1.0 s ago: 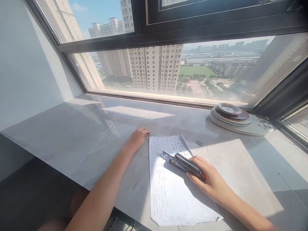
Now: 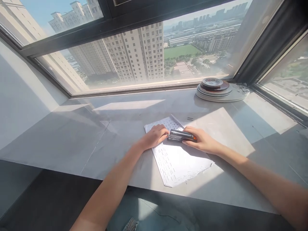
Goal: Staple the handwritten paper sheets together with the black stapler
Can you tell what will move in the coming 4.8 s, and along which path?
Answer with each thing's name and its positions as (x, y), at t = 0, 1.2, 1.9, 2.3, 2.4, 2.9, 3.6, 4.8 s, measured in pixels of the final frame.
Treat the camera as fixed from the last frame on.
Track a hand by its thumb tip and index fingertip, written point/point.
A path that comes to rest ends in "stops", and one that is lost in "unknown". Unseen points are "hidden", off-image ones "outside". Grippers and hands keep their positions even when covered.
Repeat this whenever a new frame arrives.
black stapler: (182, 136) (180, 137) (190, 141) (209, 151) stops
handwritten paper sheets: (176, 152) (176, 152) (176, 152) (176, 152) (176, 152) (196, 161) (146, 147) (157, 173)
left hand: (167, 137)/(169, 136) (167, 136)/(170, 134) (143, 121)/(137, 129) (143, 124)/(134, 129) (142, 124)/(134, 129) (139, 129)/(132, 133) (78, 133)/(90, 139) (100, 121)/(104, 132)
right hand: (184, 141)/(185, 140) (183, 142)/(183, 140) (200, 152)/(202, 147) (211, 125)/(214, 135) (204, 121)/(205, 126) (187, 129)/(184, 121) (142, 123)/(140, 116) (168, 141)/(162, 131)

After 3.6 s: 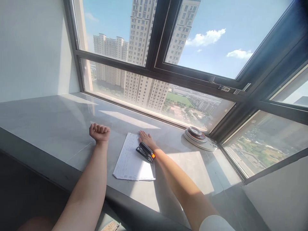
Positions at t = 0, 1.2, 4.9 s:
handwritten paper sheets: (136, 159) (144, 179) (165, 172)
left hand: (90, 123)/(96, 132) (112, 122)/(110, 131) (186, 174)/(184, 181)
right hand: (140, 138)/(140, 132) (156, 160)/(154, 150) (164, 151)/(160, 146)

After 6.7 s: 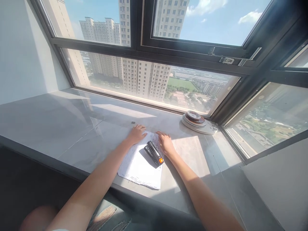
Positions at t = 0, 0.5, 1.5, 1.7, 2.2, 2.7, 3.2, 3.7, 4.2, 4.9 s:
black stapler: (154, 154) (151, 154) (172, 136) (170, 139) (169, 144) (168, 147) (168, 148) (167, 146) stops
handwritten paper sheets: (143, 160) (137, 161) (142, 148) (143, 148) (144, 149) (145, 149) (145, 152) stops
left hand: (146, 132)/(147, 129) (143, 129)/(143, 130) (138, 121)/(137, 122) (139, 122)/(137, 122) (139, 124)/(138, 124) (139, 123)/(138, 124) (140, 125)/(138, 122) (154, 154)/(158, 150) (153, 158)/(158, 152) (152, 155)/(160, 154)
right hand: (161, 137)/(155, 131) (149, 152)/(144, 144) (179, 128)/(174, 130) (167, 136)/(170, 137) (163, 148)/(170, 147) (164, 136)/(171, 145) (165, 137)/(172, 145) (166, 136)/(170, 145) stops

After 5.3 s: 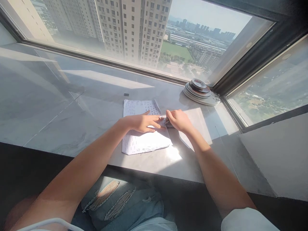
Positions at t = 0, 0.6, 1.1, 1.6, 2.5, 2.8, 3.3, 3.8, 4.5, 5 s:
black stapler: (168, 122) (167, 122) (165, 122) (168, 121) (171, 120) (170, 120) (171, 120) (172, 120) (174, 109) (149, 124)
left hand: (155, 131)/(163, 131) (155, 130)/(162, 131) (156, 131)/(162, 132) (155, 131)/(163, 131) (155, 130)/(165, 123) (157, 130)/(164, 127) (156, 130)/(162, 129) (147, 111)/(150, 110) (148, 114)/(152, 114) (142, 110)/(149, 108)
right hand: (167, 111)/(172, 122) (166, 112)/(171, 123) (165, 114)/(168, 123) (169, 111)/(169, 121) (174, 111)/(174, 119) (174, 110)/(174, 119) (174, 109)/(174, 119) (171, 106)/(176, 119) (170, 107)/(178, 112) (146, 127)/(151, 123)

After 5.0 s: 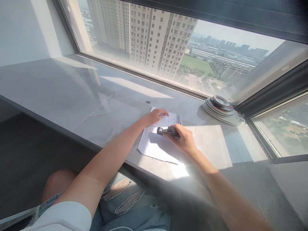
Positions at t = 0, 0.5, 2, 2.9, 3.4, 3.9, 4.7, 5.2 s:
black stapler: (168, 132) (167, 136) (168, 135) (166, 136) (181, 122) (177, 122) stops
left hand: (161, 118)/(169, 117) (160, 115)/(167, 112) (162, 114)/(166, 112) (162, 112)/(166, 111) (165, 112)/(167, 111) (173, 119)/(167, 122) (173, 113)/(171, 119) (172, 112)/(171, 118)
right hand: (165, 134)/(169, 131) (175, 128)/(168, 130) (178, 120)/(174, 128) (169, 140)/(166, 133) (179, 126)/(180, 120) (183, 126)/(175, 120) stops

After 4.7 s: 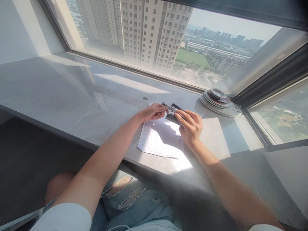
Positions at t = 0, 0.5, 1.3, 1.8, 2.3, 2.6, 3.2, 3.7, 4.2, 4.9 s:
black stapler: (175, 114) (175, 115) (179, 112) (172, 119) (172, 123) stops
small strip of staples: (145, 98) (145, 98) (145, 98) (145, 98) (145, 98) (145, 98) (145, 98) (145, 99) (146, 100) (151, 93)
small strip of staples: hidden (168, 109) (167, 108) (169, 113) (171, 117) (174, 119) (184, 116) (190, 114) (189, 112) (192, 111)
left hand: (170, 107)/(169, 114) (170, 107)/(169, 113) (167, 105)/(168, 109) (170, 115)/(171, 112) (172, 118)/(171, 115) (173, 121)/(173, 117) (144, 100)/(145, 96) (142, 102)/(146, 99) (143, 102)/(146, 101) (149, 94)/(152, 95)
right hand: (183, 120)/(174, 114) (182, 120)/(173, 114) (184, 118)/(179, 112) (169, 122)/(172, 123) (171, 120)/(174, 114) (173, 122)/(171, 121) (188, 117)/(187, 117) (188, 119)/(185, 119) (188, 119)/(187, 116) (185, 114)/(183, 115)

